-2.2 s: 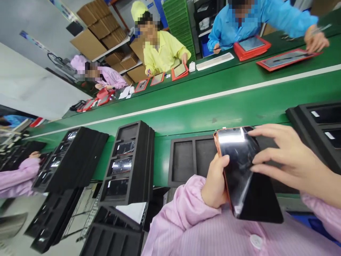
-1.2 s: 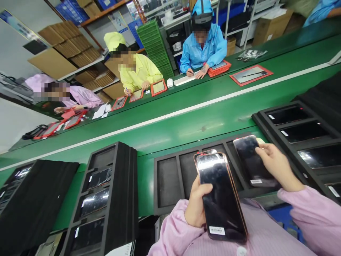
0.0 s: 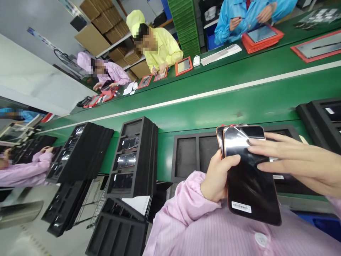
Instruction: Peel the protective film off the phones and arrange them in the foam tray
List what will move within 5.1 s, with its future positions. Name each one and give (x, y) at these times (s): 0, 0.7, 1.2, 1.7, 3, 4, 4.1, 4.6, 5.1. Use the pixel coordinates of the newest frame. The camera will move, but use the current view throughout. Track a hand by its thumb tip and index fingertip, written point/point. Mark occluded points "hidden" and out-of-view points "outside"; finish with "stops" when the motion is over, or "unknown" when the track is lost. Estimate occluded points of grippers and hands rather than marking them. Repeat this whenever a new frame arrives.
orange-edged phone: (251, 174) (246, 169) (259, 150) (210, 163) stops
orange-edged phone: hidden hidden (216, 169) (244, 185) (220, 174) hidden hidden hidden hidden
orange-edged phone: hidden hidden hidden hidden hidden (185, 180) (183, 180) (176, 168) (175, 163)
left hand: (244, 157)/(241, 146) (239, 155)/(236, 148) (209, 154)/(216, 155) (243, 182)/(241, 161) (209, 158)/(213, 153) (186, 182)/(191, 167) (185, 180)/(190, 166) (169, 160)/(177, 161) (170, 154)/(176, 149)
right hand: (282, 163)/(255, 170) (262, 137)/(257, 138) (262, 138)/(260, 132) (259, 134)/(248, 134) unknown

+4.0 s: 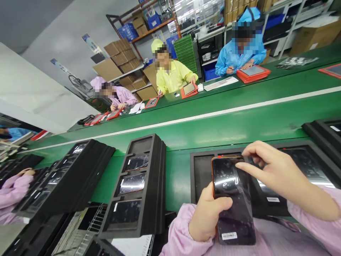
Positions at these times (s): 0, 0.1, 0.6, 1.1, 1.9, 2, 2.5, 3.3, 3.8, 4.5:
orange-edged phone: (308, 167) (308, 167) (308, 167) (308, 167) (338, 174) outside hidden hidden hidden hidden
orange-edged phone: (269, 185) (269, 185) (269, 185) (269, 185) (281, 170) outside hidden hidden hidden hidden
orange-edged phone: hidden hidden hidden hidden (240, 171) (285, 144) hidden hidden hidden hidden
orange-edged phone: (233, 201) (232, 200) (221, 184) (211, 180) (213, 168) (247, 134) hidden hidden hidden hidden
black foam tray: (261, 181) (261, 181) (261, 181) (261, 181) (265, 173) (339, 164) outside outside stops
orange-edged phone: hidden hidden hidden hidden (212, 197) (212, 197) (211, 181) (207, 181) (209, 176) (209, 176)
orange-edged phone: hidden hidden hidden hidden hidden (272, 180) (272, 180) (272, 180) (272, 175) (266, 177)
orange-edged phone: hidden hidden hidden hidden hidden (338, 180) (338, 180) (307, 177) (300, 177) (300, 177)
left hand: (235, 202)/(231, 185) (234, 200)/(231, 183) (213, 175)/(217, 177) (203, 169)/(207, 165) (191, 170)/(189, 164) (184, 174)/(182, 169) (209, 184)/(207, 176) (200, 178)/(198, 166) (236, 182)/(229, 162) (218, 180)/(207, 171)
right hand: (238, 158)/(244, 162) (242, 164)/(247, 169) (247, 219)/(229, 224) (232, 205)/(223, 193) (303, 207)/(289, 202) outside/(339, 189) outside unknown

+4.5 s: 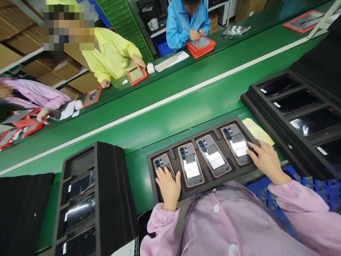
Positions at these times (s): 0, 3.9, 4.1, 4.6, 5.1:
orange-edged phone: (164, 171) (164, 171) (164, 171) (166, 169) (168, 165)
orange-edged phone: (238, 144) (238, 144) (238, 144) (237, 146) (239, 151)
left hand: (176, 171)/(166, 166) (170, 171)/(159, 163) (170, 171)/(159, 164) (191, 173)/(188, 164) (190, 172)/(186, 161)

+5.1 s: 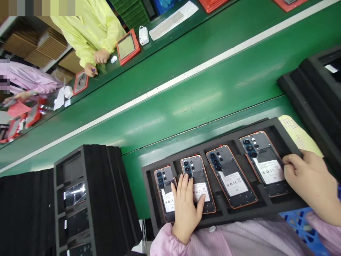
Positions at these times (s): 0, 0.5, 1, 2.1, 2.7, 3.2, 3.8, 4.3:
black foam tray: (218, 179) (216, 185) (231, 191) stops
orange-edged phone: (167, 192) (168, 191) (167, 199) (201, 187) hidden hidden hidden hidden
orange-edged phone: (265, 164) (276, 171) (272, 167) (233, 181) (234, 205) (250, 207) (233, 168) (236, 185)
left hand: (197, 193)/(193, 179) (168, 188)/(157, 183) (162, 192)/(158, 191) (193, 176)/(193, 174) (219, 206)/(218, 173) outside/(218, 167) (232, 187)/(224, 160) (226, 151)/(225, 142)
right hand: (288, 159)/(281, 165) (290, 164)/(280, 159) (271, 154)/(280, 164) (231, 166)/(234, 166) (237, 189)/(229, 160) (242, 224)/(239, 180) (235, 192)/(235, 169) (240, 198)/(232, 169)

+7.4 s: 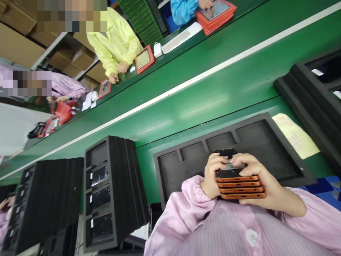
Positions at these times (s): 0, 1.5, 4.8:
orange-edged phone: (240, 181) (228, 167) hidden
left hand: (231, 176)/(224, 169) (218, 158)/(216, 164) outside/(257, 218)
right hand: (239, 199)/(241, 177) (230, 155)/(236, 158) (284, 249)/(265, 240)

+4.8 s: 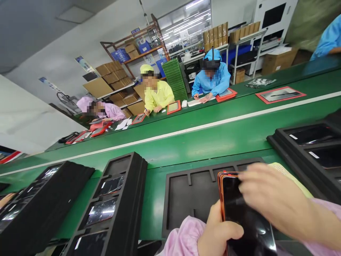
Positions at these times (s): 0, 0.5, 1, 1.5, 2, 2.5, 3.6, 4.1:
orange-edged phone: hidden hidden hidden (225, 211) (254, 223) (239, 213) (246, 185) (255, 189)
orange-edged phone: (245, 217) (240, 217) (234, 201) (271, 186) (266, 185) (258, 185) hidden hidden
orange-edged phone: hidden hidden hidden hidden hidden hidden (208, 201) (235, 218)
right hand: (246, 193)/(242, 198) (252, 212)/(242, 215) unknown

